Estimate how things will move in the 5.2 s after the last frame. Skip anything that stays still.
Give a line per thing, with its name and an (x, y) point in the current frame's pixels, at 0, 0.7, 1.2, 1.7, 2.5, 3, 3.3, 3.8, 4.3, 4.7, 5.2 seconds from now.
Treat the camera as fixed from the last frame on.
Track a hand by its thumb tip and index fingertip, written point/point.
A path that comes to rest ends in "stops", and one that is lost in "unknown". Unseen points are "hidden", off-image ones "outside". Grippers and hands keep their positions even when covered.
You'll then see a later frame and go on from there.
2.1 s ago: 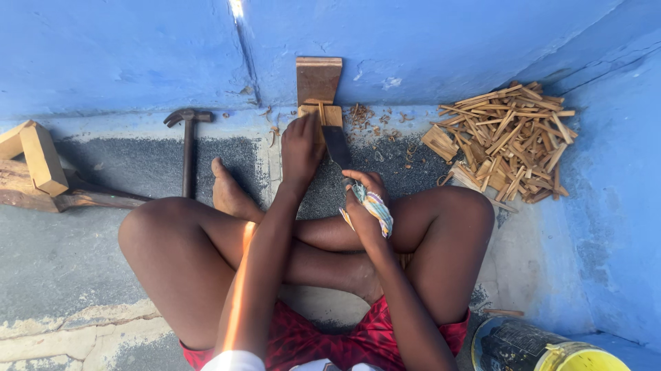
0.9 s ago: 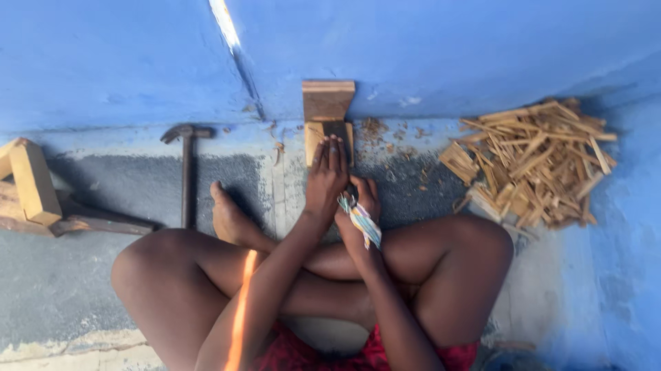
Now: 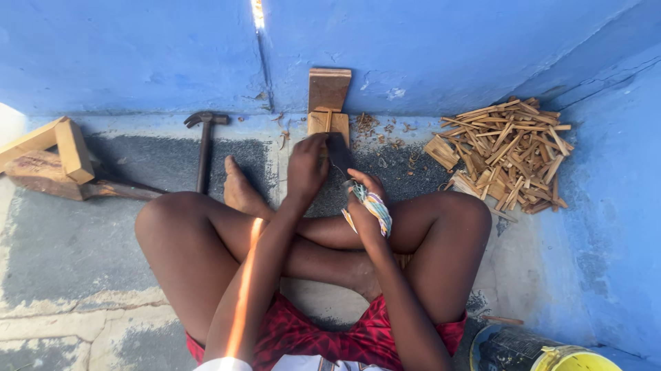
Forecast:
wide dark-bladed chisel: (344, 166) (346, 158) (365, 157) (357, 166) (367, 157) (362, 156) (361, 158) (360, 157) (355, 157) (347, 162) (339, 155)
yellow and black plastic bucket: (542, 355) (542, 355) (542, 355) (641, 353) (275, 118) (247, 124) (238, 121) (229, 111) (199, 117) (192, 114) (192, 114)
left hand: (326, 160)/(322, 137) (325, 138)/(318, 127) (543, 300)/(624, 280) outside/(632, 363) (265, 160)/(247, 138) (250, 166)/(227, 127) (256, 146)/(262, 121) (235, 137)/(241, 123) (214, 140)/(214, 124) (335, 180)/(338, 152) (343, 171)/(337, 140)
right hand: (350, 189)/(349, 171) (352, 182)/(350, 167) (368, 185)/(366, 163) (359, 193)/(359, 175) (365, 177)/(368, 160) (364, 176)/(365, 161) (366, 179)/(363, 164) (363, 171)/(363, 160) (359, 174)/(358, 161) (352, 190)/(351, 172) (345, 180)/(343, 167)

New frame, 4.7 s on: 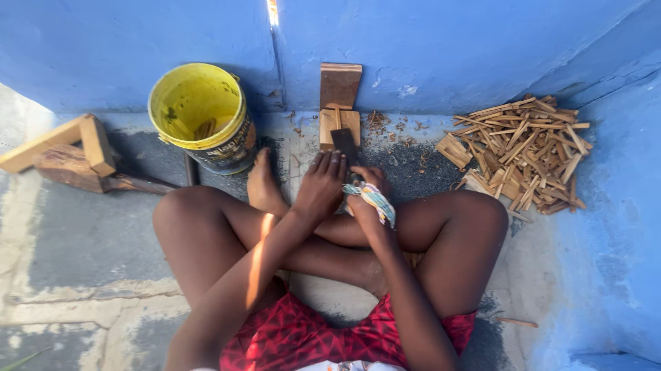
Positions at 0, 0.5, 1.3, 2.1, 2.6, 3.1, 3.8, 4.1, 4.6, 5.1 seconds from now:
wide dark-bladed chisel: (350, 160) (343, 152) (346, 146) (379, 151) (365, 156) (363, 154) (364, 150) (366, 151) (360, 151) (356, 159)
left hand: (337, 178)/(341, 149) (347, 169)/(342, 137) (344, 160)/(346, 129) (336, 149)/(334, 110) (321, 132)/(311, 112) (339, 130)/(340, 118) (338, 132)/(336, 117) (334, 128)/(334, 116) (340, 128)/(333, 112) (350, 159)/(357, 136)
right hand: (355, 188)/(354, 170) (348, 178)/(347, 165) (348, 173)/(348, 164) (386, 170)/(384, 156) (365, 174)/(367, 159) (353, 182)/(362, 157) (357, 182)/(361, 156) (361, 184)/(364, 159) (360, 183)/(359, 158) (360, 175)/(360, 162)

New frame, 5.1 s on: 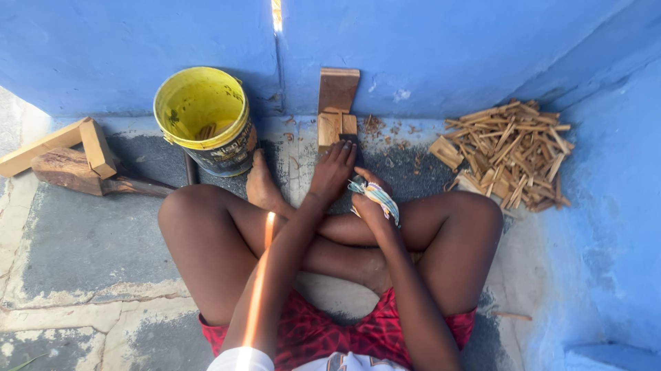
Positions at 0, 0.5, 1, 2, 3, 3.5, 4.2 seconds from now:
wide dark-bladed chisel: (351, 165) (346, 163) (343, 166) (343, 139) (354, 160) (348, 158) (344, 145)
left hand: (345, 165)/(352, 144) (339, 165)/(345, 138) (335, 164)/(338, 141) (329, 153)/(335, 126) (334, 143)/(324, 127) (330, 148)/(325, 125) (341, 159)/(347, 133)
right hand: (355, 179)/(355, 167) (355, 183)/(353, 168) (342, 188)/(342, 173) (334, 180)/(342, 160) (356, 181)/(355, 168) (351, 178)/(348, 163) (341, 171)/(347, 156)

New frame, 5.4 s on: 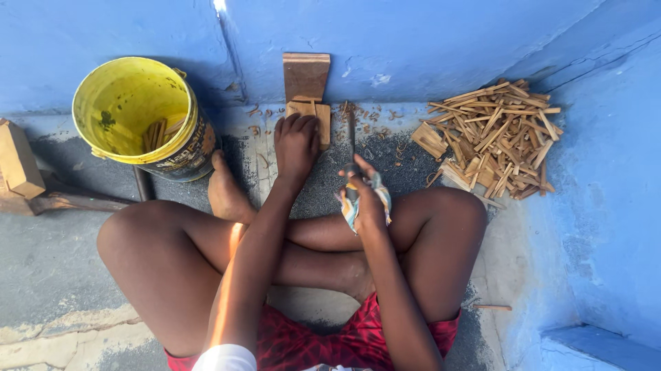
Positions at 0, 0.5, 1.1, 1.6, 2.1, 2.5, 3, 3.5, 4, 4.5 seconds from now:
wide dark-bladed chisel: (351, 150) (336, 150) (328, 153) (329, 157) (331, 158) (328, 158) (329, 154) (323, 135) (328, 140) (359, 155)
left hand: (316, 134)/(316, 120) (314, 130)/(309, 119) (311, 134)/(303, 117) (312, 132)/(289, 104) (311, 133)/(286, 106) (308, 131)/(285, 107) (326, 173)/(327, 145) (320, 149)/(320, 123) (320, 165)/(309, 130) (314, 158)/(310, 127)
right hand: (348, 173)/(355, 157) (335, 178)/(336, 157) (332, 179)/(329, 163) (338, 184)/(329, 164) (340, 186)/(334, 168) (333, 186)/(328, 167) (333, 186)/(332, 169) (324, 163)/(324, 147) (332, 163)/(328, 147) (361, 182)/(357, 164)

